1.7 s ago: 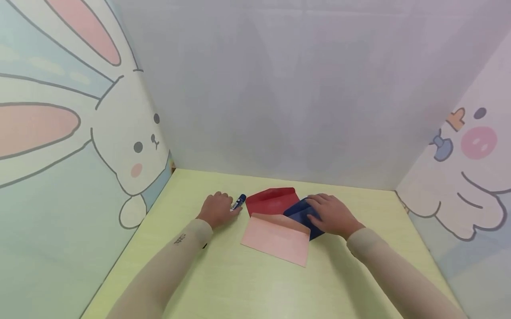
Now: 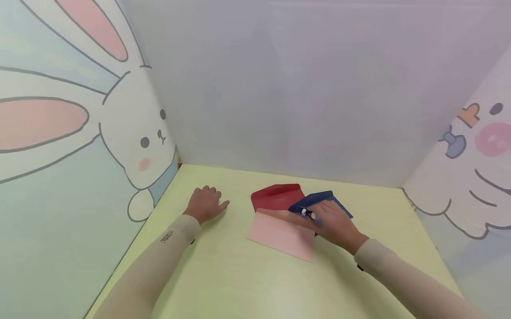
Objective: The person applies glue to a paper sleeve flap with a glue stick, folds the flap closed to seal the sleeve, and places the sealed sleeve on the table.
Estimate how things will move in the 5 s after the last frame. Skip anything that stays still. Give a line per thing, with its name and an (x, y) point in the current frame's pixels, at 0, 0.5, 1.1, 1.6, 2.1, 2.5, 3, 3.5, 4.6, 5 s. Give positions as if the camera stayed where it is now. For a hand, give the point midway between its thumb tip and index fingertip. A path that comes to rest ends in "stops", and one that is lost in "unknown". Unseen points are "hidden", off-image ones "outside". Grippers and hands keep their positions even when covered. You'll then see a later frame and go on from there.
blue and white glue stick: (310, 214) (297, 212) (291, 213) (290, 213) (291, 214) (291, 214) (292, 215) (291, 214) (308, 211) (308, 210)
dark blue glue stick cap: (298, 210) (285, 208) (276, 209) (277, 211) (278, 213) (278, 211) (278, 213) (278, 211) (221, 197) (221, 197)
left hand: (221, 203) (235, 205) (279, 213) (282, 217) (282, 219) (283, 218) (283, 220) (281, 219) (219, 197) (217, 197)
right hand: (310, 220) (300, 219) (295, 219) (286, 217) (288, 219) (289, 217) (289, 218) (287, 219) (309, 214) (309, 214)

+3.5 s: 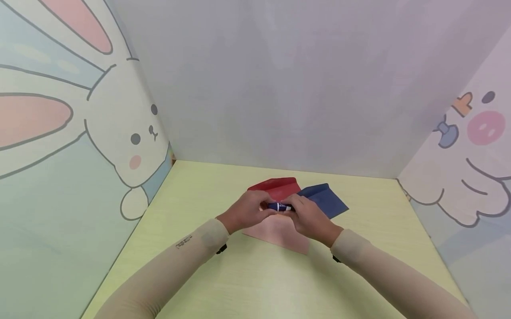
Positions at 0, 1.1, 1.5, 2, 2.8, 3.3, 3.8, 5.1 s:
blue and white glue stick: (287, 208) (304, 205) (303, 204) (301, 203) (288, 207) (288, 205) stops
dark blue glue stick cap: (273, 206) (216, 193) (216, 193) (216, 192) (216, 191) stops
left hand: (277, 214) (213, 194) (212, 194) (212, 196) (214, 194) (262, 209) (286, 223) (286, 225)
right hand: (283, 213) (304, 208) (304, 208) (301, 208) (289, 208) (288, 205) (285, 206) (284, 208)

